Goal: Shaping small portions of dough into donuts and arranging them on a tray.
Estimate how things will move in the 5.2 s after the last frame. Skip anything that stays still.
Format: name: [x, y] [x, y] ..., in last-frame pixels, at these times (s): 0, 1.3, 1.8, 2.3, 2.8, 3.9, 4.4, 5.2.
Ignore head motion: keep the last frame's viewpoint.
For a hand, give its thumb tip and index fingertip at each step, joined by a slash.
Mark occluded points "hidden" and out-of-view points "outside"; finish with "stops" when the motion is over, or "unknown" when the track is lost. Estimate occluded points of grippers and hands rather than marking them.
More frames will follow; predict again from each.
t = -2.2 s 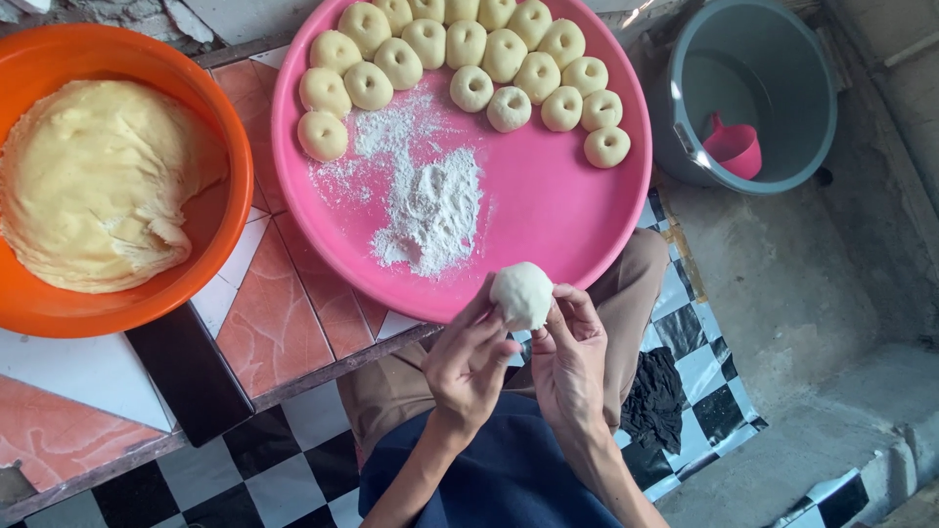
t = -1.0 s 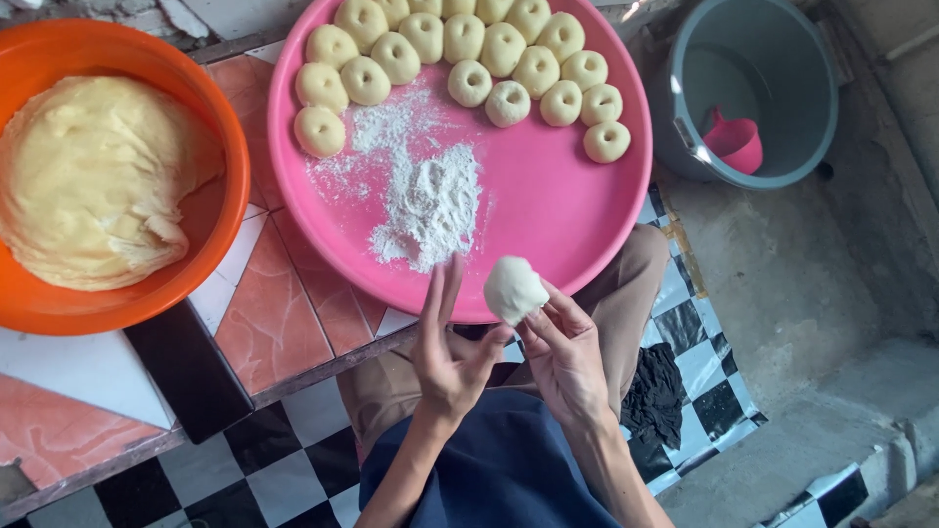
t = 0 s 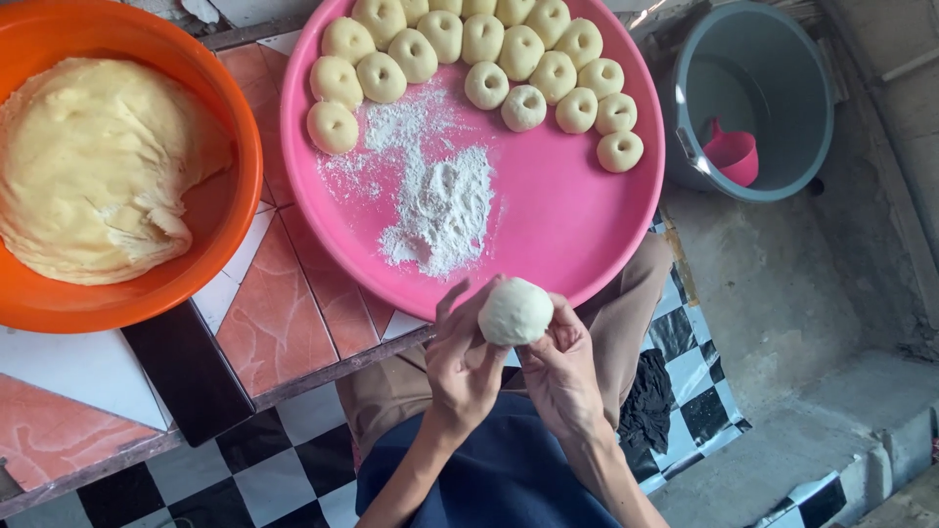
small dough ball: [515, 312] [522, 292] [562, 241] [543, 228] hidden [519, 173] [521, 246] [515, 208]
left hand: [518, 335]/[500, 296] [516, 317]/[511, 295] [484, 320]/[481, 286] [450, 278]/[443, 306] [430, 272]/[433, 310] [432, 273]/[435, 306] [420, 271]/[383, 272] [354, 255]/[295, 217]
right hand: [530, 337]/[532, 302] [533, 331]/[530, 284] [582, 246]/[587, 222] [545, 233]/[558, 196] [496, 179]/[550, 131] [486, 169]/[535, 113] [484, 295]/[526, 238] [473, 231]/[531, 179]

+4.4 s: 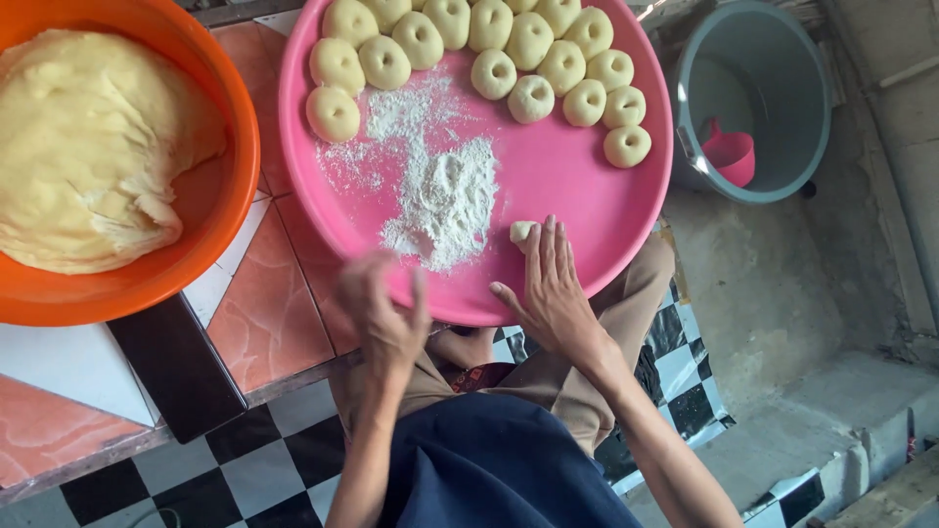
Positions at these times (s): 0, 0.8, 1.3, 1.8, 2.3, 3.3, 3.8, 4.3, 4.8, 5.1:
small dough ball: [528, 235] [523, 195] [528, 203] [534, 196] hidden hidden [519, 208] [526, 157] [532, 165] [544, 184]
left hand: [423, 257]/[385, 257] [353, 236]/[291, 193] [349, 239]/[299, 193] [361, 236]/[308, 189] [339, 249]/[313, 192] [319, 244]/[282, 192] [317, 229]/[264, 186] [323, 229]/[267, 187] [331, 229]/[281, 184] [330, 227]/[278, 186]
right hand: [488, 284]/[533, 227] [478, 216]/[542, 165] [481, 214]/[551, 170] [488, 203]/[552, 150] [469, 195]/[522, 145] [466, 189]/[517, 140] [460, 260]/[516, 211] [485, 165]/[536, 125] [495, 178]/[547, 135] [530, 194]/[540, 163]

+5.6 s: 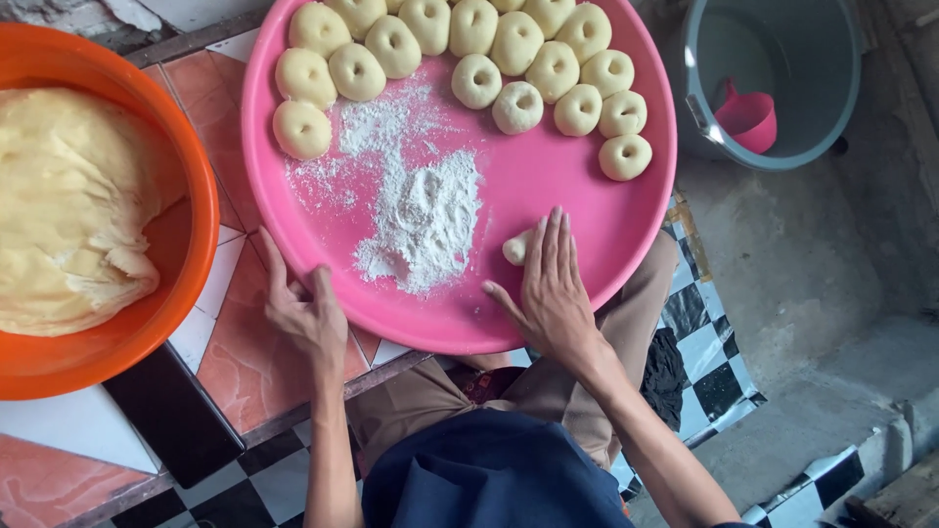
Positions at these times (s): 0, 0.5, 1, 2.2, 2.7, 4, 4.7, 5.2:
small dough ball: [521, 248] [504, 230] [518, 232] [506, 227] [507, 225] [503, 230] [514, 226] [524, 191]
left hand: [323, 266]/[267, 229] [316, 263]/[259, 230] [203, 372]/[59, 406] [192, 372]/[51, 411] [198, 365]/[39, 426] [190, 382]/[38, 441] [357, 266]/[273, 254] [344, 264]/[286, 235]
right hand: [484, 279]/[539, 221] [463, 256]/[522, 191] [495, 255]/[545, 197] [482, 245]/[532, 192] [483, 242]/[535, 189] [477, 247]/[531, 192] [478, 251]/[533, 191] [473, 243]/[527, 182]

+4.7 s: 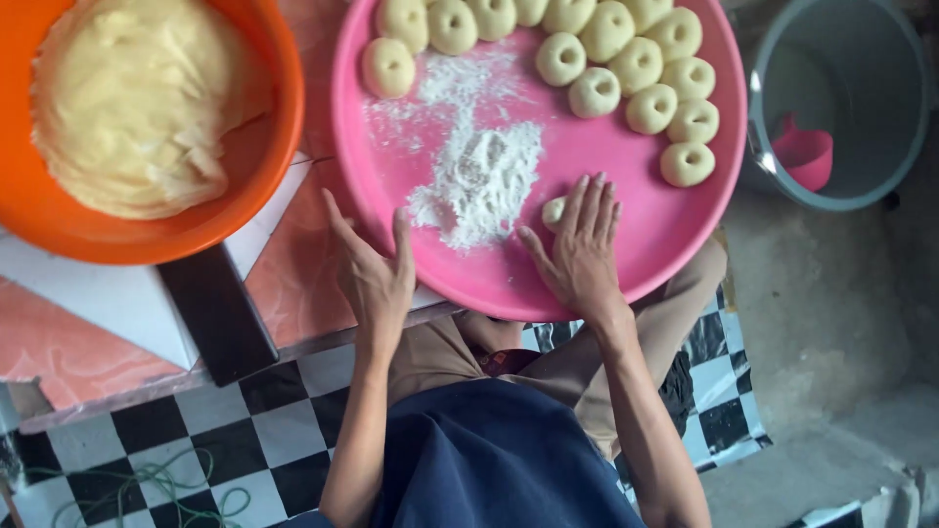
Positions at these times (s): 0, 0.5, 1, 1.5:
small dough ball: [558, 213] [574, 180] [559, 224] [560, 213]
left hand: [404, 218]/[326, 191] [390, 215]/[340, 177] [374, 212]/[330, 173] [377, 218]/[332, 179]
right hand: [517, 230]/[581, 182] [515, 221]/[577, 173] [516, 260]/[569, 209] [520, 225]/[590, 181]

